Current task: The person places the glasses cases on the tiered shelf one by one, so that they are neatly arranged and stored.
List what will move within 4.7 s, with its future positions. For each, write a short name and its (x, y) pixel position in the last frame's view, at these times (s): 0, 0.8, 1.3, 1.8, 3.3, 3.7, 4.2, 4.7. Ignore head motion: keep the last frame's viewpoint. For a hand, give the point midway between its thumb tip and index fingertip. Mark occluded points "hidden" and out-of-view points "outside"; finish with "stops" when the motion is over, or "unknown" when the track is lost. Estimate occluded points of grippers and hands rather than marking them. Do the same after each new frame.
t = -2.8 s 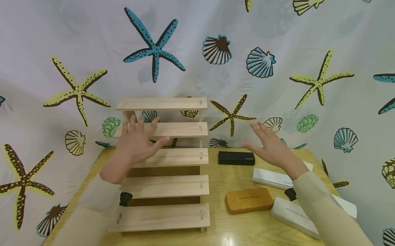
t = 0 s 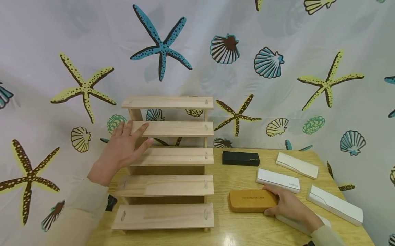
orange-brown glasses case: (253, 200) (255, 181) (255, 162) (246, 142) (180, 98) (164, 99) (153, 96) (147, 98)
right hand: (244, 191) (248, 175) (249, 159) (241, 142) (183, 105) (168, 105) (158, 103) (151, 101)

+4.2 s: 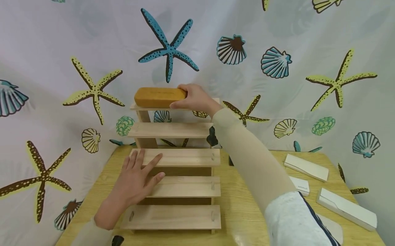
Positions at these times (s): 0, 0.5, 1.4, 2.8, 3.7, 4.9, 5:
right hand: (165, 104) (158, 102) (161, 97) (235, 129) (245, 151) (243, 154) (243, 154)

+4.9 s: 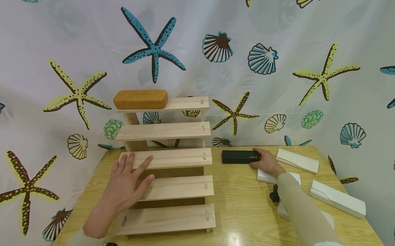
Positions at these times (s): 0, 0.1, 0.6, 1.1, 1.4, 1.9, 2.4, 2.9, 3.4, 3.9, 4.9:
black glasses case: (241, 156) (241, 156) (240, 157) (242, 151) (242, 142) (244, 125) (240, 106) (227, 99) (219, 98) (209, 100) (195, 100)
right hand: (235, 152) (236, 152) (234, 154) (236, 149) (237, 141) (239, 127) (237, 112) (227, 103) (218, 102) (209, 103) (197, 102)

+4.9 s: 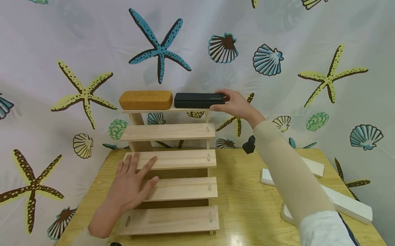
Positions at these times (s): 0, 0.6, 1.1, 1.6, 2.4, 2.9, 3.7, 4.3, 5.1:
right hand: (201, 102) (198, 102) (196, 101) (200, 101) (241, 128) (262, 155) (277, 171) (276, 176) (275, 177)

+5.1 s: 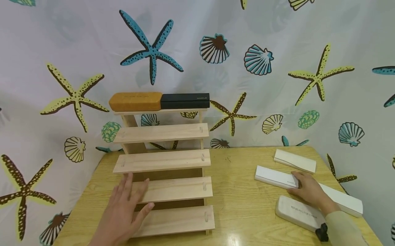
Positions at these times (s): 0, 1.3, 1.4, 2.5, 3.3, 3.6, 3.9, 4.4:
white rectangular glasses case: (276, 178) (249, 144) (243, 140) (183, 127) (154, 128) (146, 131) (142, 130) (140, 130)
right hand: (269, 175) (246, 145) (242, 141) (190, 127) (163, 129) (156, 131) (152, 130) (150, 130)

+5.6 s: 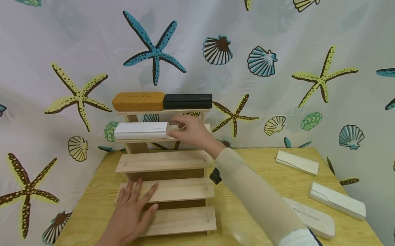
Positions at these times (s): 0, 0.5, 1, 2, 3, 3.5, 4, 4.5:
right hand: (163, 127) (197, 129) (233, 144) (278, 178) (297, 204) (295, 207) stops

